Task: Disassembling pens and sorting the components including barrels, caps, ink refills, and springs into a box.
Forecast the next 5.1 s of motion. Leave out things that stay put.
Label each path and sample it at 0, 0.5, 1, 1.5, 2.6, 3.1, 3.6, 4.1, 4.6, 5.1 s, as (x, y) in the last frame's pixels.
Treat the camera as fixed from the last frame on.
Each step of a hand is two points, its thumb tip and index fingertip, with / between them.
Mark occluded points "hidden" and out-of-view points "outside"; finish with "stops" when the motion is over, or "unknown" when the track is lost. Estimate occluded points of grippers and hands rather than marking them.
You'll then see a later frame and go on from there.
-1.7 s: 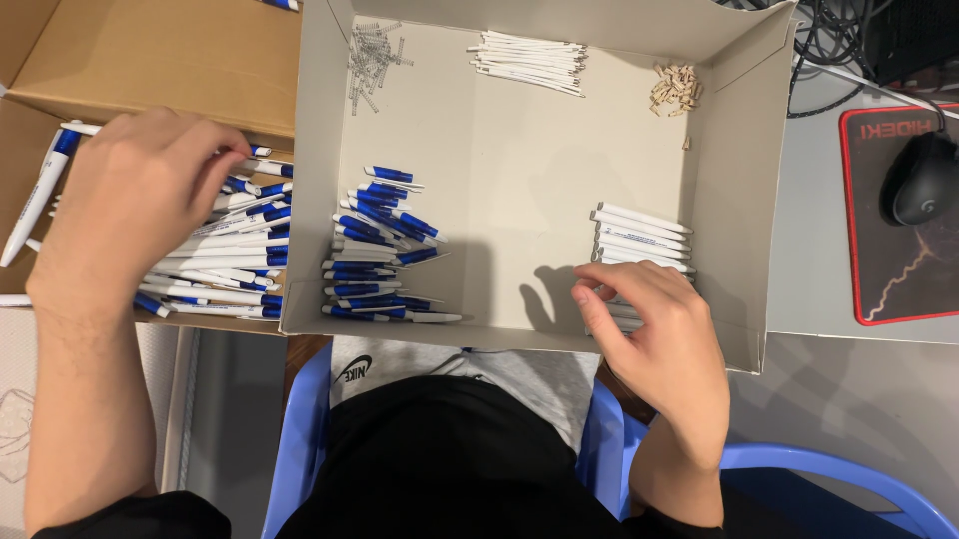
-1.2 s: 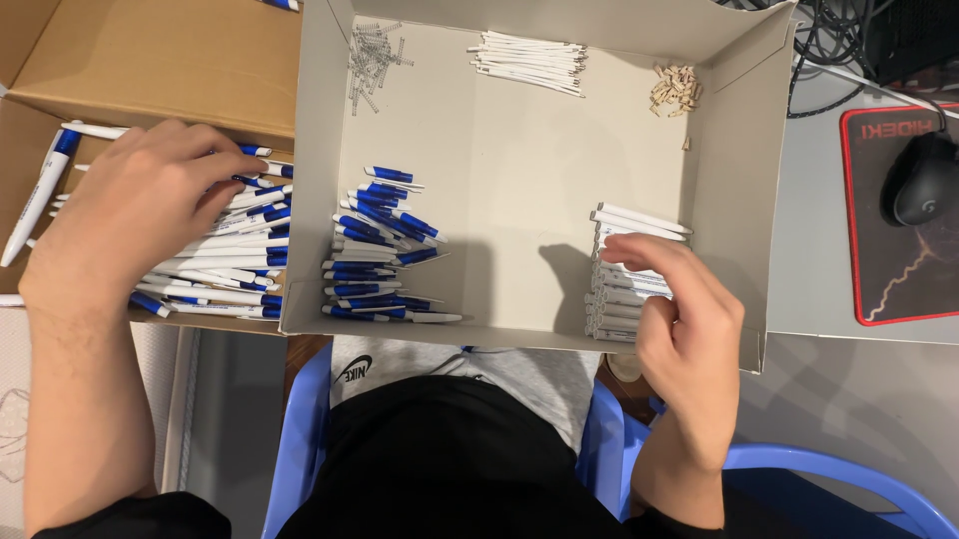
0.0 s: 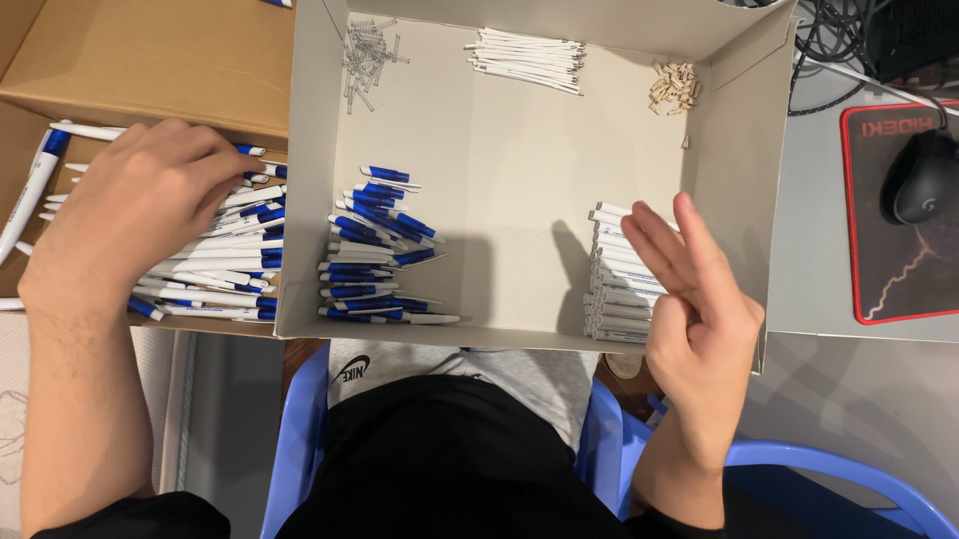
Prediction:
white pen barrel: hidden hidden hidden (203, 190) (551, 279) (566, 284) (556, 289) stops
blue pen cap with white clip: hidden hidden hidden (235, 181) (470, 277) (484, 276) (482, 284) (484, 283) (485, 282) (485, 290)
left hand: (219, 177)/(245, 166) (235, 180)/(240, 174) (232, 187)/(250, 174) (229, 182)/(243, 177) (475, 288)/(474, 269) (474, 289)/(472, 272) (476, 295)/(472, 288) (473, 309)/(459, 314) (467, 305)/(487, 273) (480, 308)/(488, 289)
right hand: (682, 306)/(675, 203) (687, 281)/(645, 211) (688, 308)/(720, 198) (666, 278)/(681, 200) (609, 286)/(597, 277) (626, 270)/(624, 331) (621, 280)/(616, 321) (622, 279)/(618, 317) (617, 291)/(582, 287) (614, 289)/(599, 297)

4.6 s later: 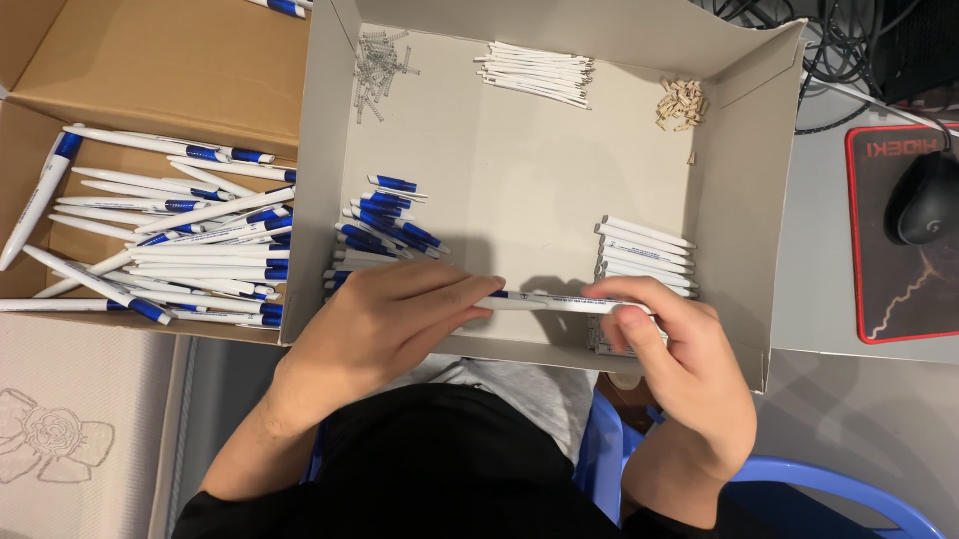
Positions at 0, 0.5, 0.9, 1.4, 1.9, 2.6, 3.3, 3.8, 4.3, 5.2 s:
left hand: (476, 318)/(496, 286) (489, 321)/(497, 302) (484, 329)/(468, 328) (489, 305)/(496, 274) (482, 302)/(490, 273) (482, 299)/(489, 279) stops
right hand: (624, 306)/(589, 301) (621, 304)/(606, 311) (623, 312)/(606, 313) (613, 303)/(600, 313) (611, 305)/(596, 302) (610, 299)/(608, 316) (609, 300)/(600, 320) (603, 306)/(592, 290) (600, 306)/(598, 303) (597, 308)/(594, 302)

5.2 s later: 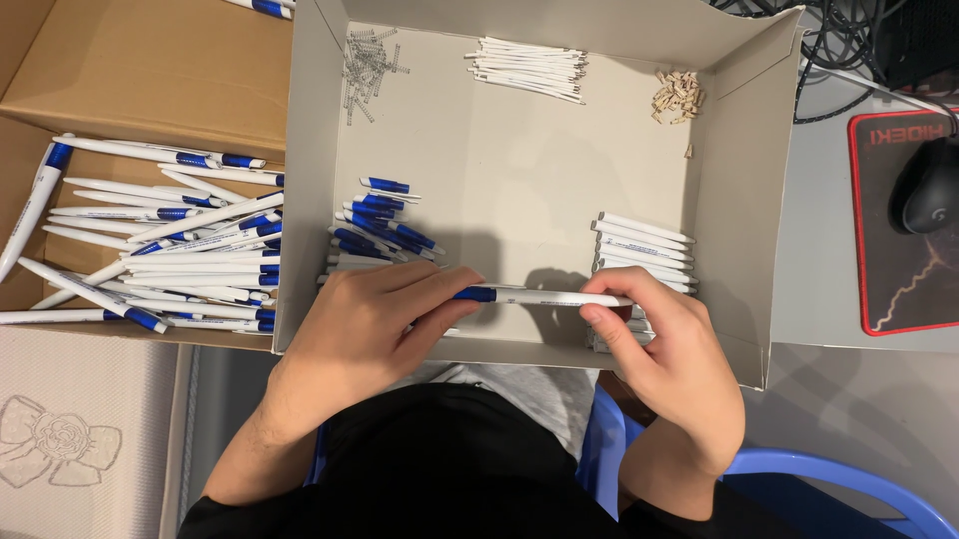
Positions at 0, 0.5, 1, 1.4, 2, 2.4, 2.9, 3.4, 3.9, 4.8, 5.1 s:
white pen barrel: (557, 298) (556, 298) (557, 298) (557, 300) (564, 302) (558, 302) (563, 301) (594, 286) (587, 286) (561, 302) (555, 308)
blue pen cap with white clip: (475, 293) (475, 291) (476, 295) (475, 295) (478, 296) (478, 296) (487, 305) (477, 296) (460, 318) (465, 316) (472, 316)
left hand: (473, 301)/(475, 288) (471, 301)/(481, 283) (468, 301)/(479, 286) (465, 302)/(486, 280) (466, 303)/(488, 278) (468, 302)/(493, 278) (470, 297)/(456, 324) (466, 303)/(493, 283) (455, 323)/(466, 303) (467, 328)/(489, 308) (476, 328)/(485, 320)
right hand: (591, 308)/(589, 302) (601, 293)/(589, 318) (603, 297)/(579, 281) (588, 314)/(584, 301) (588, 320)/(585, 304) (593, 305)/(567, 309) (588, 307)/(581, 294) (604, 297)/(601, 284) (606, 298)/(603, 285) (589, 309)/(579, 290) (585, 309)/(574, 292)

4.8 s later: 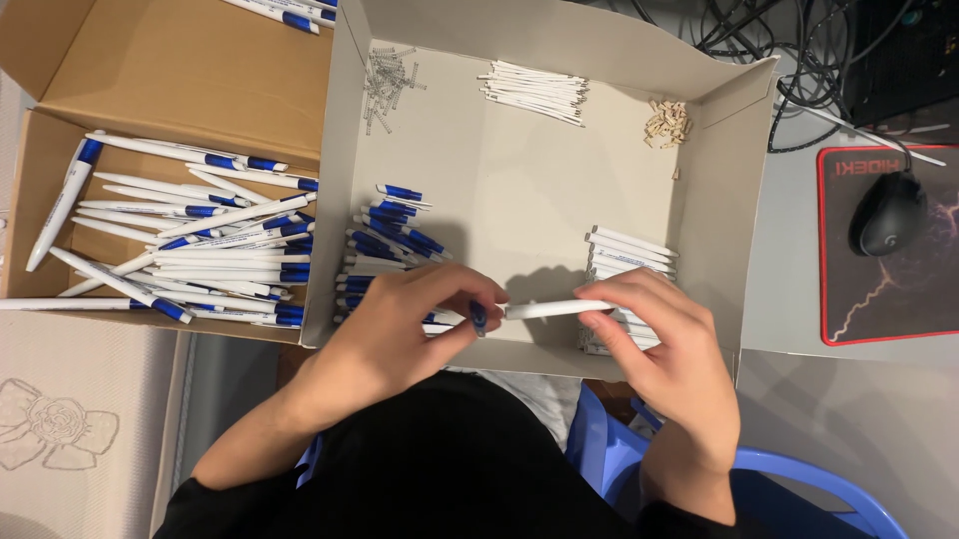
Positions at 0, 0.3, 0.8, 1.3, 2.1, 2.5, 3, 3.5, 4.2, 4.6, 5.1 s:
white pen barrel: (560, 307) (556, 312) (558, 311) (597, 318) (678, 328) (722, 326) (640, 314) (633, 316) hidden hidden hidden
blue pen cap with white clip: (478, 316) (483, 317) (479, 312) (481, 320) (471, 309) (465, 302) (439, 282) (441, 283) (449, 294) (445, 287) (447, 280)
thin white ink refill: hidden hidden hidden (516, 316) (543, 316) (549, 315) (520, 288) (521, 293) (530, 311) (525, 297) (528, 289)
small metal spring: hidden hidden hidden hidden (587, 321) (593, 325) (564, 296) (565, 300) (573, 325) (574, 309) (577, 303)
left hand: (478, 327)/(500, 310) (485, 327)/(495, 320) (475, 324)/(489, 315) (477, 324)/(508, 310) (478, 319)/(491, 315) (481, 311)/(491, 309) (454, 288)/(462, 286) (455, 291)/(462, 289) (452, 304)/(466, 301) (445, 297)/(462, 291) (448, 287)/(462, 279)
right hand: (585, 313)/(577, 296) (582, 314)/(573, 299) (585, 312)/(576, 300) (620, 325)/(617, 311) (703, 334)/(711, 322) (749, 326)/(755, 313) (673, 328)/(660, 309) (665, 325)/(668, 321) (634, 317)/(630, 295) (577, 296)/(572, 316) (600, 294)/(567, 306)

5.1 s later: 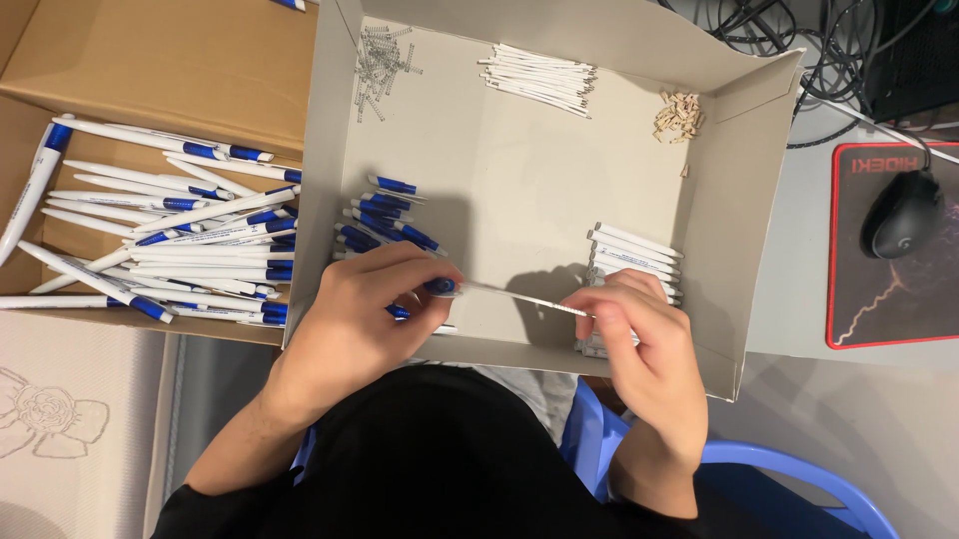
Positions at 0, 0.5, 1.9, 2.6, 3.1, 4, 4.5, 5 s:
blue pen cap with white clip: (441, 286) (445, 289) (496, 95) hidden hidden hidden (571, 295) (558, 319)
thin white ink refill: (527, 298) (521, 306) (527, 117) (541, 118) stops
left hand: (442, 293)/(457, 285) (441, 296)/(459, 289) (437, 107)/(459, 107) (574, 308)/(558, 276) (488, 248)/(508, 248) (481, 108)/(428, 78) (476, 270)/(551, 281) (541, 305)/(574, 316)
right hand: (604, 305)/(567, 313) (569, 317)/(572, 336) (596, 311)/(599, 322) (588, 306)/(590, 309) (589, 307)/(580, 305) (593, 306)/(582, 313) (606, 299)/(555, 258) (573, 306)/(528, 295)

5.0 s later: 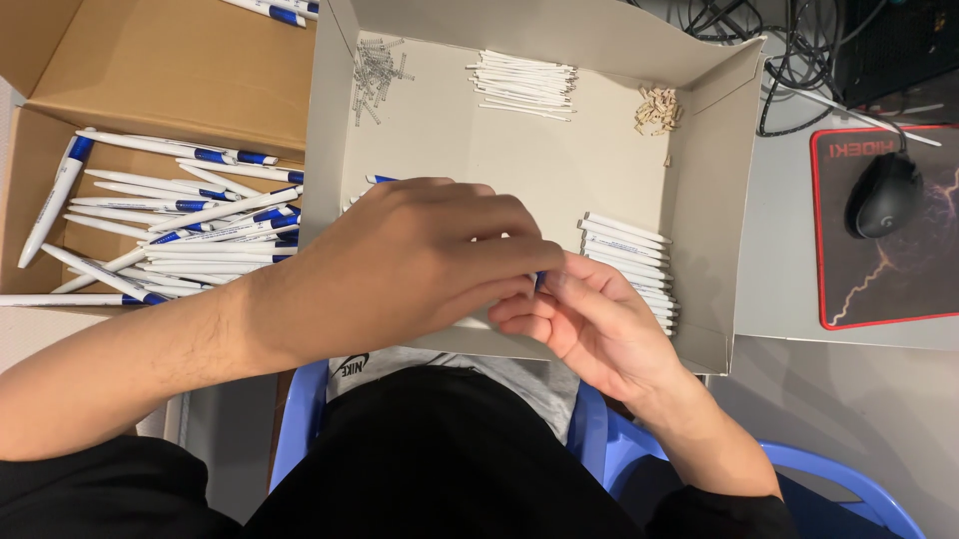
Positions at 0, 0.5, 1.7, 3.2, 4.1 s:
white pen with blue cap: (246, 169) (246, 169) hidden (262, 172) (459, 294)
left hand: (516, 259)/(546, 265) (520, 255)/(555, 254) (308, 213)/(320, 241) (259, 167)/(223, 179) (465, 308)/(472, 284)
right hand: (554, 273)/(511, 267) (551, 264)/(515, 254) (663, 171)/(654, 167) (619, 274)/(634, 235) (553, 328)/(569, 247)

